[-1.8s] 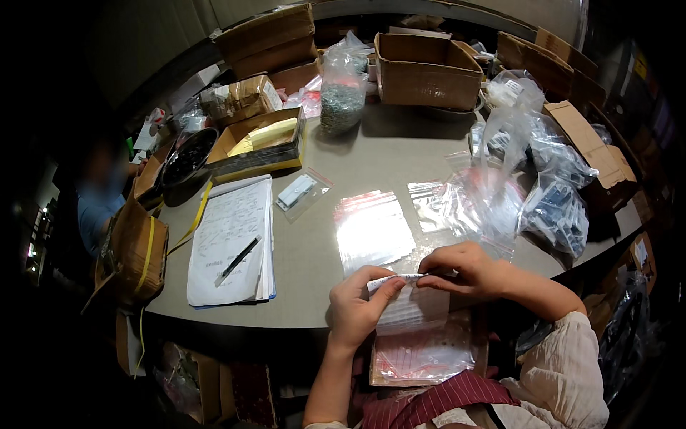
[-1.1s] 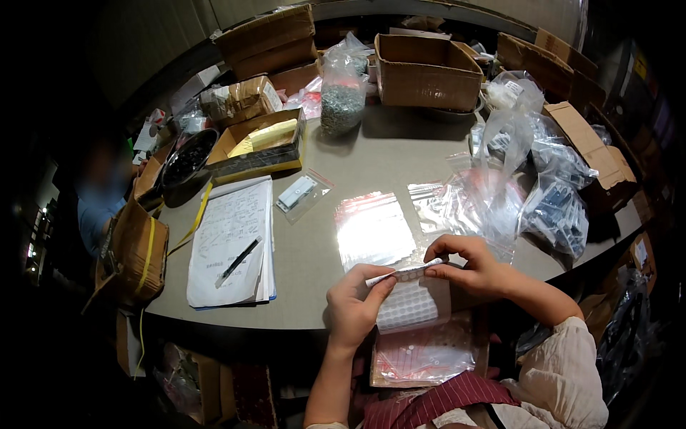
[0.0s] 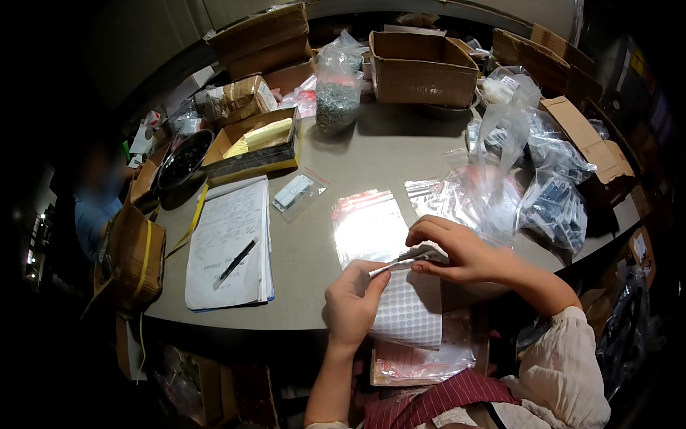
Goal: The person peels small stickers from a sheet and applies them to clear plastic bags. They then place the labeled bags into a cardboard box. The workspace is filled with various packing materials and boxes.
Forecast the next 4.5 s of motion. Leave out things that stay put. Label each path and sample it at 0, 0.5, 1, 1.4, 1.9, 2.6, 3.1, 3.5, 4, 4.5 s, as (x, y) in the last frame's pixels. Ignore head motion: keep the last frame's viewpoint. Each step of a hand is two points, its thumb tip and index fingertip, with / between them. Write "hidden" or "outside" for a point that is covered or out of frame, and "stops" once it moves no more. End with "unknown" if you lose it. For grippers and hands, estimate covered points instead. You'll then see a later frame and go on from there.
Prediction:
white sheet of round stickers: (408, 302) (409, 302) (409, 297) (414, 293) (415, 298) (416, 307) (417, 304) (418, 303) (420, 300) (432, 329)
clear zip bag: hidden (376, 227) (376, 226) (431, 221) (414, 227) hidden hidden hidden hidden hidden
clear zip bag: hidden hidden hidden hidden hidden (382, 227) (386, 228) (410, 229) (420, 240) (428, 248)
left hand: (385, 275)/(383, 269) (383, 270)/(379, 265) (389, 268)/(385, 262) (388, 269)/(389, 260) (386, 268)/(389, 257) (390, 269)/(385, 271) (388, 268)/(384, 271) (389, 269)/(384, 272) (390, 269)/(386, 269) (420, 294)/(416, 286)
right hand: (417, 266)/(416, 249) (428, 274)/(420, 266) (393, 219)/(393, 209) (450, 215)/(453, 196) (433, 216)/(433, 204) (430, 274)/(420, 261) (413, 218)/(417, 211) (436, 218)/(440, 201) (452, 233)/(446, 231) (446, 227)/(444, 225)

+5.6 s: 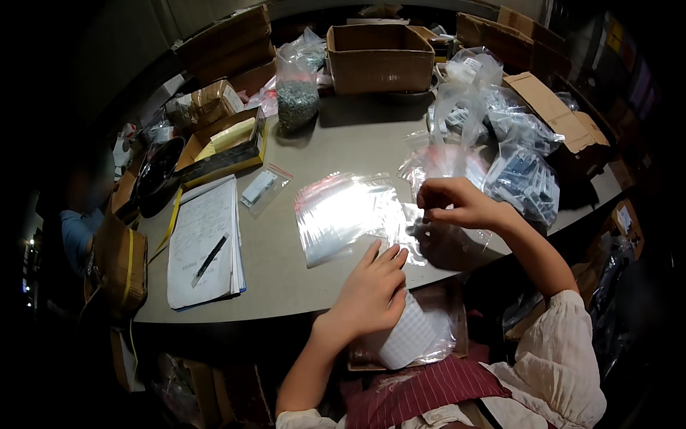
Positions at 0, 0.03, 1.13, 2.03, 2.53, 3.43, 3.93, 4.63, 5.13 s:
white sheet of round stickers: (405, 331) (403, 334) (401, 307) (387, 288) (385, 285) (385, 293) (387, 297) (415, 328) (412, 331)
clear zip bag: hidden hidden (378, 205) (367, 208) (350, 211) (392, 195) hidden hidden hidden
clear zip bag: hidden hidden hidden hidden hidden (375, 246) (375, 246) (396, 252) (390, 256)
left hand: (400, 292)/(398, 285) (398, 297)/(396, 291) (375, 279)/(370, 283) (351, 270)/(348, 274) (350, 270)/(347, 276) (349, 275)/(346, 276) (347, 285)/(344, 283) (395, 306)/(393, 301) (384, 308)/(384, 307)
right hand: (430, 219)/(424, 207) (427, 217)/(421, 205) (405, 282)/(385, 260) (385, 200)/(387, 194) (355, 201)/(353, 190) (412, 214)/(401, 207) (412, 260)/(400, 245) (431, 208)/(420, 186) (423, 217)/(415, 207)

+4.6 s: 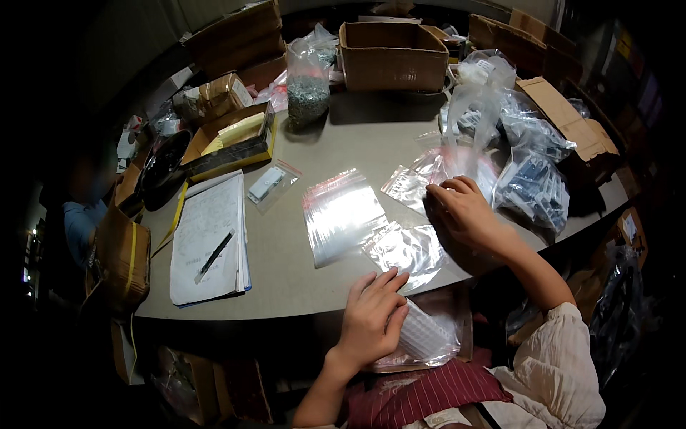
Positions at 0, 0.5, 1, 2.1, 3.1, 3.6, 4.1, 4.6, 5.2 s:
white sheet of round stickers: (422, 331) (420, 334) (412, 331) (397, 341) (254, 336) (352, 300) (359, 362) hidden hidden
clear zip bag: (406, 254) (399, 257) (390, 269) stops
left hand: (403, 309)/(402, 304) (392, 311)/(392, 309) (381, 318)/(379, 316) (388, 327)/(380, 329) (230, 342)/(230, 333) (339, 315)/(343, 307) (344, 368)/(343, 367) (343, 368)/(342, 371) (339, 375)/(337, 375)
right hand: (442, 210)/(431, 188) (433, 219)/(426, 208) (483, 247)/(471, 229) (403, 325)/(396, 314) (370, 256)/(375, 251) (383, 263)/(392, 255) (367, 275)/(374, 267) (356, 208)/(355, 202) (366, 198)/(370, 185)

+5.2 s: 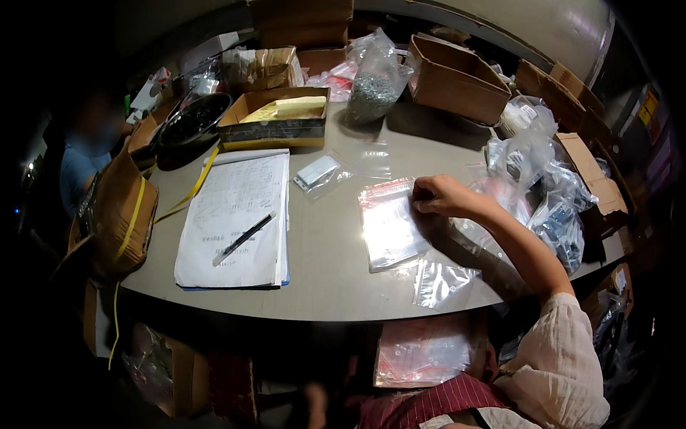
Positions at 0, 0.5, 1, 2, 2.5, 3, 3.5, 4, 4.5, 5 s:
white sheet of round stickers: hidden (299, 373) (268, 361) (408, 270) (429, 334) (419, 305) (419, 301) (417, 301) (421, 304) (419, 296)
clear zip bag: (444, 283) (444, 283) (446, 340) hidden hidden hidden hidden hidden hidden hidden
clear zip bag: hidden hidden hidden hidden hidden hidden (411, 215) (395, 213) (402, 213) (437, 213)
left hand: (323, 384)/(320, 383) (276, 366)/(269, 361) (221, 362)/(222, 351) (366, 267)/(357, 245) (345, 382)/(346, 317) (406, 278)/(402, 266) (411, 264)/(410, 258) (409, 260)/(407, 256) (413, 264)/(410, 261) (410, 260)/(407, 255)
right hand: (414, 211)/(417, 198) (428, 221)/(431, 202) (457, 337)/(445, 327) (452, 279)/(438, 252) (474, 340)/(460, 329) (441, 274)/(426, 251) (435, 270)/(432, 254) (412, 212)/(413, 204) (414, 219)/(413, 207) (450, 237)/(445, 225)

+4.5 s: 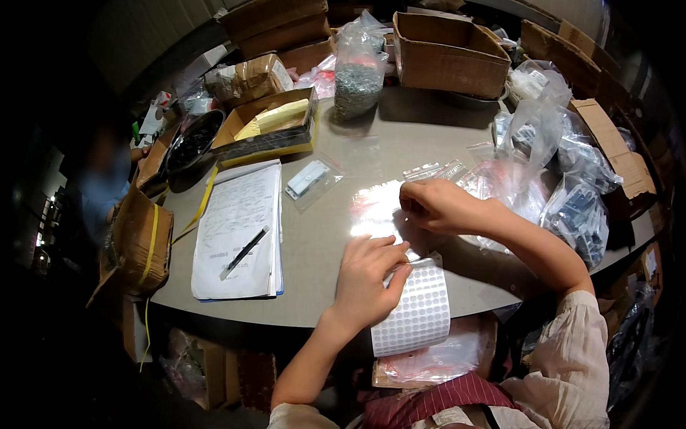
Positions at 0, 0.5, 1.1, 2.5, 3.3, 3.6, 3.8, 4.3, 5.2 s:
clear zip bag: (389, 217) (417, 218) (429, 213) (429, 213) (429, 213) hidden hidden hidden hidden
clear zip bag: hidden hidden hidden hidden hidden (386, 217) (388, 216) (423, 209) (429, 204)
right hand: (411, 216)/(409, 204) (449, 235)/(444, 221) (442, 248)/(440, 240) (438, 263)/(431, 249) (442, 254)/(433, 243) (427, 223)/(424, 215) (413, 219)/(408, 212) (449, 234)/(439, 228) (436, 259)/(429, 251)

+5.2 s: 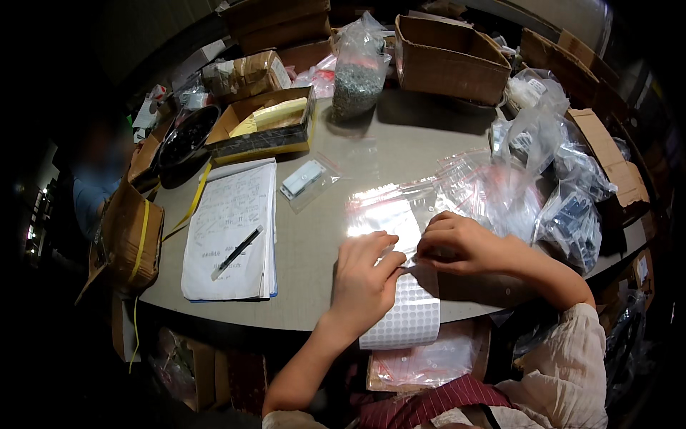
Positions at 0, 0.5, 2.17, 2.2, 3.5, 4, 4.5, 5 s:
right hand: (432, 263)/(425, 255) (427, 229)/(428, 219) (445, 253)/(442, 243) (444, 249)/(441, 239) (430, 268)/(419, 256) (428, 273)/(419, 259) (427, 268)/(422, 260) (427, 258)/(424, 245)

